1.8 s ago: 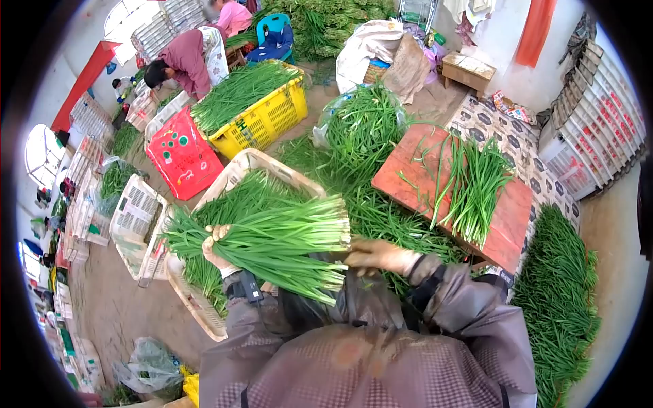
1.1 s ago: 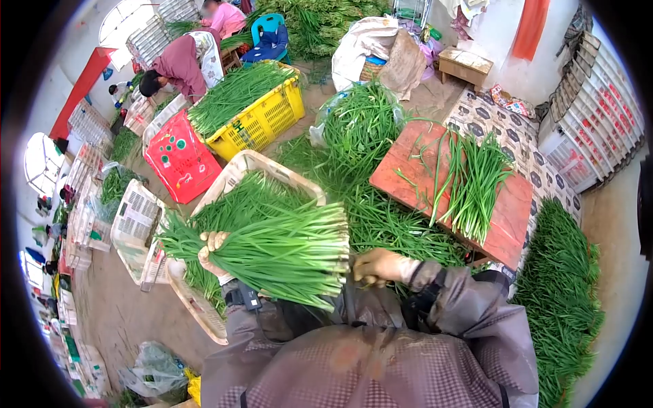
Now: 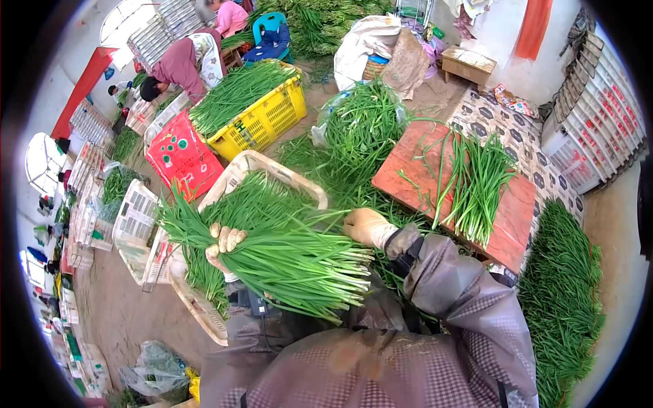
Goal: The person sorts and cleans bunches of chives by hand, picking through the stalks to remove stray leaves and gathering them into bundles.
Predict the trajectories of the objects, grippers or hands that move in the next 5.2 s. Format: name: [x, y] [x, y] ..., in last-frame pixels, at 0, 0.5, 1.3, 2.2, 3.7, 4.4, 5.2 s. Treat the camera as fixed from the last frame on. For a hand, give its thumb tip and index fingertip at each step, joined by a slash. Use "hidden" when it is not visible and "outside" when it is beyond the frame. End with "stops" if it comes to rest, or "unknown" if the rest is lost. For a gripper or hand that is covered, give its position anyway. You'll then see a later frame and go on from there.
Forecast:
bunch of green chives: [273, 261] [281, 263] [284, 262] [275, 251] [281, 247] [276, 243] [282, 228]
left hand: [216, 250]/[214, 235] [220, 247]/[219, 232] [225, 245]/[223, 230] [218, 242]/[218, 228] [225, 235]/[225, 220] [223, 233]/[225, 225] [231, 221]/[234, 220]
right hand: [343, 230]/[350, 230] [353, 221]/[333, 189] [405, 249]/[402, 235] [377, 242]/[377, 246] [367, 204]/[366, 206] [390, 220]/[385, 228] [389, 218]/[384, 226]

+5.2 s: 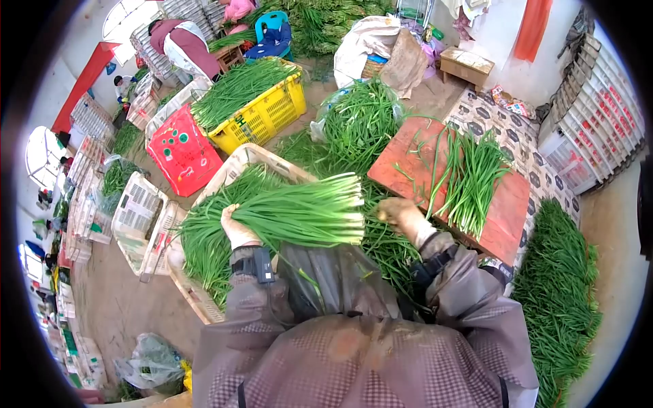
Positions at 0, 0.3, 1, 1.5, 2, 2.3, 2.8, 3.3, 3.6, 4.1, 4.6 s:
bunch of green chives: [280, 214] [281, 212] [285, 213] [284, 211] [284, 209] [285, 207] [284, 212] [288, 211] [288, 214] [291, 211] [291, 256]
left hand: [231, 206]/[233, 205] [232, 208]/[236, 207] [235, 210]/[239, 209] [235, 211]/[238, 210] [234, 210]/[238, 210] [234, 210]/[238, 209] [232, 214]/[235, 213] [234, 213]/[237, 212] [231, 215]/[235, 215] [235, 212]/[236, 211] [259, 285]/[271, 264]
right hand: [382, 203]/[377, 211] [375, 217]/[370, 212] [338, 238]/[331, 238] [337, 232]/[333, 238] [336, 224]/[332, 226] [345, 222]/[336, 222] [423, 187]/[418, 191] [341, 243]/[336, 227] [384, 205]/[383, 207] [353, 225]/[339, 219] [399, 213]/[375, 211]

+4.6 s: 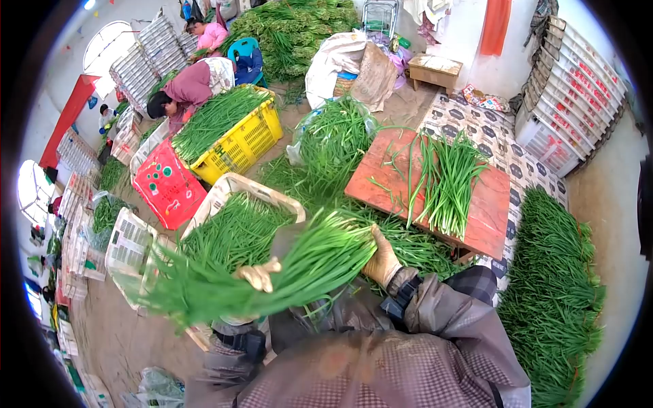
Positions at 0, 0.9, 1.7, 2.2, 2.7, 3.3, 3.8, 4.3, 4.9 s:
bunch of green chives: [273, 277] [308, 276] [322, 284] [329, 274] [333, 274] [344, 277] [332, 279] [340, 273] [345, 273]
left hand: [245, 306]/[254, 286] [300, 233]/[291, 224] [311, 226]/[335, 230] [317, 234]/[329, 231] [312, 235]/[325, 240] [349, 256]/[331, 224] [334, 228]/[339, 213] [335, 221]/[337, 217] [328, 224]/[333, 221]
right hand: [375, 226]/[353, 226] [334, 217]/[322, 215] [339, 230]/[321, 211] [343, 230]/[331, 207] [345, 232]/[337, 215] [349, 224]/[343, 218] [354, 229]/[344, 215] [354, 231]/[342, 215] [361, 230]/[344, 214]

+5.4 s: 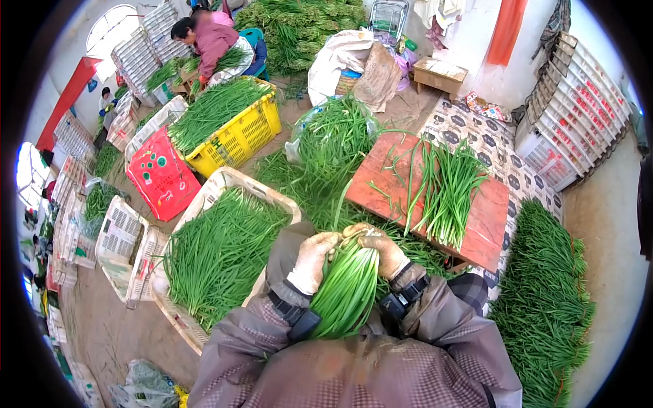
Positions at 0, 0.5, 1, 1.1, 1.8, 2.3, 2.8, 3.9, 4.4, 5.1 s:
bunch of green chives: [345, 286] [342, 287] [335, 289] [334, 289] [331, 290] [336, 290] [336, 289] [347, 195] [352, 155] [356, 135]
left hand: [335, 238]/[340, 237] [321, 230]/[327, 226] [298, 197]/[295, 179] [310, 210]/[308, 188] [354, 234]/[365, 215] [340, 219]/[346, 222] [345, 228]/[342, 201] [274, 247]/[258, 188] [328, 215]/[330, 196] [260, 167]/[268, 180]
right hand: [363, 241]/[348, 231] [366, 241]/[349, 216] [367, 242]/[349, 224] [366, 240]/[350, 222] [359, 240]/[349, 227] [354, 244]/[345, 227] [356, 234]/[346, 227] [434, 87]/[428, 75] [412, 66]/[410, 55] [432, 36]/[428, 29]

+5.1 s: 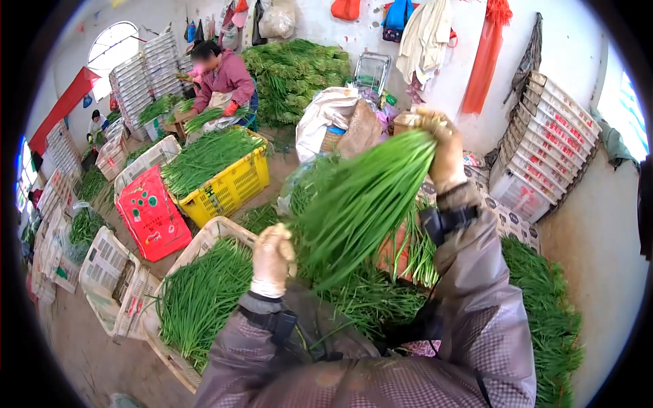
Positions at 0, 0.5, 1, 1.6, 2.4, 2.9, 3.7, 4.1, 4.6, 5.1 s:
bunch of green chives: [362, 202] [360, 161] [377, 230] [373, 236] [362, 230] [347, 204] [340, 210] [339, 213] [335, 212] [333, 211]
left hand: [277, 225]/[284, 237] [295, 210]/[304, 229] [340, 262]/[360, 268] [369, 291]/[374, 292] [370, 287]/[376, 282] [355, 285]/[360, 270] [353, 299]/[355, 282] [353, 301]/[355, 281] [350, 300]/[352, 282] [348, 298]/[350, 280]
right hand: [424, 121]/[421, 114] [363, 113]/[360, 100] [351, 291]/[350, 285] [372, 255]/[368, 249] [371, 230]/[371, 232] [385, 267]/[373, 270] [349, 195]/[361, 155] [342, 203]/[350, 166] [348, 190]/[345, 182] [351, 188]/[346, 183]

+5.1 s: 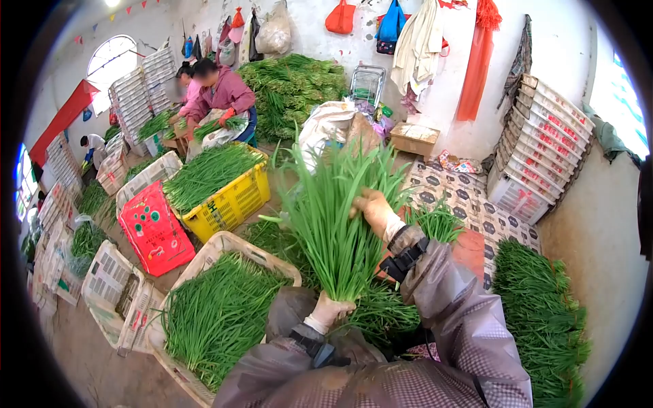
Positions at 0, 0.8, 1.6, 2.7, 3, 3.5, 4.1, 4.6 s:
bunch of green chives: [337, 222] [334, 208] [325, 223] [313, 219] [306, 218] [316, 203] [327, 188] [405, 207]
left hand: [354, 306]/[355, 288] [350, 300]/[349, 292] [342, 291]/[344, 275] [328, 279]/[334, 266] [329, 278]/[334, 267] [326, 289]/[338, 275] [335, 276]/[336, 267] [340, 264]/[332, 226]
right hand: [353, 199]/[348, 195] [295, 248]/[277, 210] [352, 285]/[351, 291] [335, 271]/[332, 282] [333, 291]/[329, 278] [358, 347]/[352, 347] [350, 278]/[339, 245] [343, 275]/[339, 244]

